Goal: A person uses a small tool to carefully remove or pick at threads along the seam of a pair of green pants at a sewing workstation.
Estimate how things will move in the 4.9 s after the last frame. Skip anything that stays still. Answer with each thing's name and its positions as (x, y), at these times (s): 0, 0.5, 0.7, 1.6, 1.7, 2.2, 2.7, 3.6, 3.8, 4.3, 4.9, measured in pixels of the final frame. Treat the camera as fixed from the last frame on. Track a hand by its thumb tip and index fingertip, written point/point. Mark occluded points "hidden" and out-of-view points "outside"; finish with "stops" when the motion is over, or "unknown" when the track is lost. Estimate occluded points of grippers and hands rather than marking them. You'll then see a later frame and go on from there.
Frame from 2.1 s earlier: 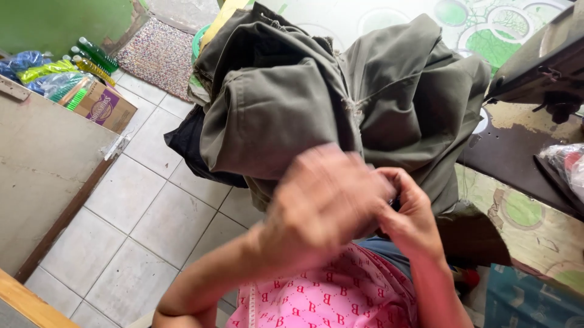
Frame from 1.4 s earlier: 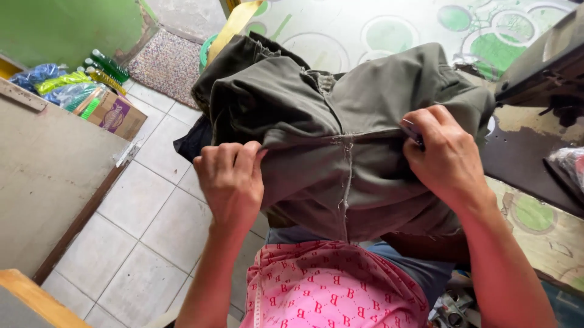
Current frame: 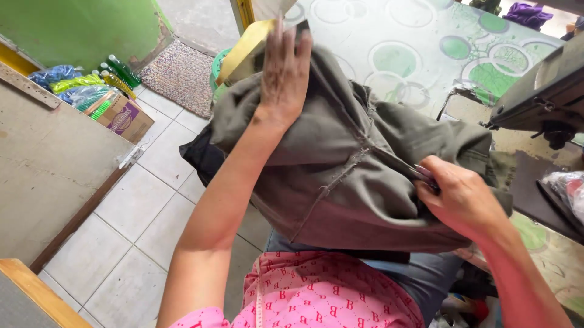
olive green pants: (356, 150) (361, 136) (363, 133) (375, 128) (374, 129) (372, 126) (372, 126) (365, 133) (368, 131) (369, 132) (367, 125)
small thread snips: (427, 179) (437, 176) (442, 182) (361, 182) (361, 179) (361, 174) (361, 170) (374, 180) (389, 175) (384, 173) (379, 177)
left hand: (291, 56)/(303, 33) (347, 165)/(341, 155) (346, 166)/(346, 154) (349, 162)/(348, 163) (348, 163)/(347, 164) (350, 164)/(349, 166) (351, 168)/(350, 169) (340, 157)/(342, 159) (343, 159)/(348, 156) (356, 157)/(354, 153) (349, 163)/(348, 163)
right hand: (422, 185)/(423, 174) (418, 182)/(428, 165) (415, 173)/(427, 156) (358, 185)/(358, 179) (355, 183)/(357, 178) (356, 177)/(360, 172) (360, 173)/(361, 168) (360, 178)/(371, 171) (377, 170)/(386, 154) (376, 164)/(379, 153) (375, 180)/(373, 174)

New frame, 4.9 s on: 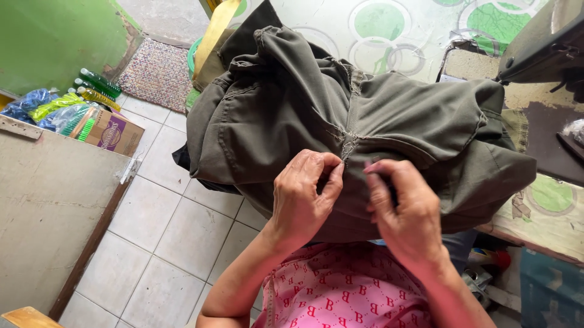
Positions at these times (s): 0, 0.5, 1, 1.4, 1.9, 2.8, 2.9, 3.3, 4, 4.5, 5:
olive green pants: (349, 131) (350, 133) (351, 133) (352, 132) (352, 136) (349, 141) (348, 140) (350, 153) (331, 147) (344, 155) (344, 153)
small thread snips: (376, 173) (360, 168) (363, 166) (363, 165) (363, 163) (374, 175) (375, 173) (390, 182) (392, 178) (394, 184) (400, 184)
left hand: (340, 165)/(338, 166) (340, 166)/(342, 174) (341, 166)/(342, 175) (341, 166)/(343, 175) (342, 170)/(343, 176) (341, 161)/(341, 165) (339, 163)/(337, 167) (342, 168)/(337, 166) (332, 161)/(336, 159) (330, 171)/(336, 178) (338, 178)/(337, 175)
right hand: (372, 178)/(370, 171) (356, 173)/(358, 167) (359, 171)/(359, 165) (360, 171)/(359, 164) (359, 168)/(360, 160) (356, 172)/(363, 151) (360, 175)/(366, 153) (372, 180)/(373, 167) (366, 177)/(370, 164) (374, 180)/(376, 168) (378, 181)/(377, 172)

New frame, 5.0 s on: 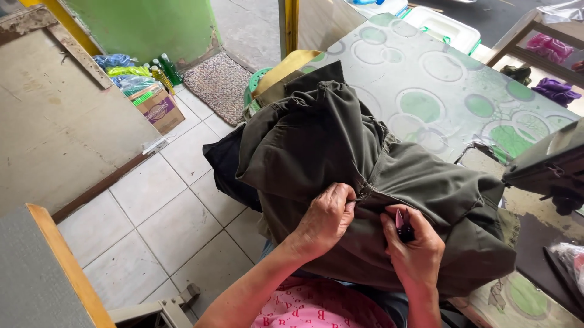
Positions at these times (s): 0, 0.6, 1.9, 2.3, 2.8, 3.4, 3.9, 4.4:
olive green pants: (365, 185) (364, 185) (366, 183) (366, 186) (377, 185) (378, 179) (379, 178) (384, 176)
small thread snips: (402, 226) (440, 236) (463, 222) (462, 228) hidden hidden hidden (395, 195)
left hand: (351, 204)/(352, 201) (350, 205)/(355, 200) (356, 199)/(356, 199) (354, 206)/(357, 200) (380, 192)/(380, 192) (382, 187)/(381, 185) (374, 189)/(376, 188) (378, 192)/(377, 193)
right hand: (385, 217)/(387, 210) (428, 221)/(431, 213) (446, 219)/(446, 209) (445, 220)/(445, 210) (432, 150)/(438, 154) (428, 181)/(421, 168) (395, 199)/(403, 184) (393, 202)/(394, 196)

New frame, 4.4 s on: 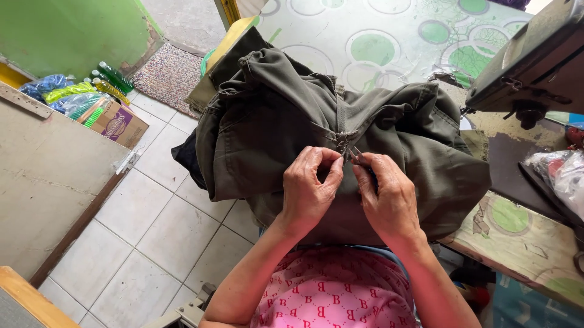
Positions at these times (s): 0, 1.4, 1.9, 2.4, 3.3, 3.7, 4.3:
small thread snips: (357, 158) (353, 160) (352, 161) (352, 161) (372, 153) stops
left hand: (338, 159)/(337, 160) (343, 158)/(342, 158) (342, 159)/(341, 159) (341, 159)/(340, 159) (340, 159)/(339, 160) (345, 152)/(346, 150) (339, 152)/(340, 155)
right hand: (355, 166)/(356, 160) (352, 166)/(354, 156) (350, 165)/(351, 158) (352, 167)/(352, 159) (349, 154)/(361, 149) (352, 156)/(362, 150) (351, 151)/(362, 145)

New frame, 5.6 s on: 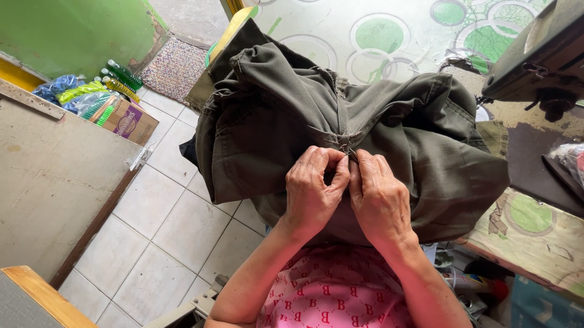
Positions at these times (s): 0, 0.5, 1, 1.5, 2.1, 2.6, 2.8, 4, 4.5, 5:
olive green pants: (345, 138) (346, 137) (346, 138) (345, 139) (345, 141) (340, 142) (340, 142) (340, 149) (335, 148) (333, 146)
small thread snips: (353, 157) (355, 159) (360, 158) (356, 154) (384, 148) (380, 148) (381, 149) (381, 156) (381, 163) (353, 164)
left hand: (343, 158)/(342, 161) (342, 157)/(341, 160) (344, 157)/(344, 165) (344, 160)/(345, 165) (325, 147)/(331, 132) (322, 134)/(324, 137) (320, 136)/(323, 128) (349, 162)/(342, 164) (341, 165)/(338, 171) (341, 169)/(339, 170)
right hand: (355, 165)/(356, 154) (351, 164)/(352, 158) (356, 162)/(358, 156) (353, 158)/(354, 154) (360, 147)/(373, 140) (360, 147)/(365, 129) (362, 149)/(366, 132) (359, 161)/(369, 144) (354, 161)/(367, 159) (346, 171)/(350, 167)

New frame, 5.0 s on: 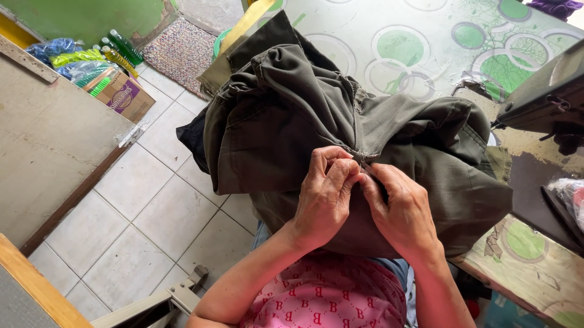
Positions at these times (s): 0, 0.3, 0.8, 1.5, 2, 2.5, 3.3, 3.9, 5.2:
small thread snips: (369, 170) (368, 169) (394, 160) (394, 151) (399, 109) (393, 119) (360, 143) stops
left hand: (359, 173)/(357, 175) (362, 174)/(359, 175) (358, 169)/(356, 169) (352, 143)/(348, 144) (359, 136)/(349, 125) (354, 139)/(356, 127) (346, 131)/(345, 117) (342, 134)/(343, 121) (342, 140)/(341, 126)
right hand: (361, 176)/(365, 173) (365, 173)/(367, 179) (373, 154)/(376, 138) (377, 152)/(382, 131) (376, 121)/(381, 112) (369, 126)/(377, 102) (353, 146)/(354, 144) stops

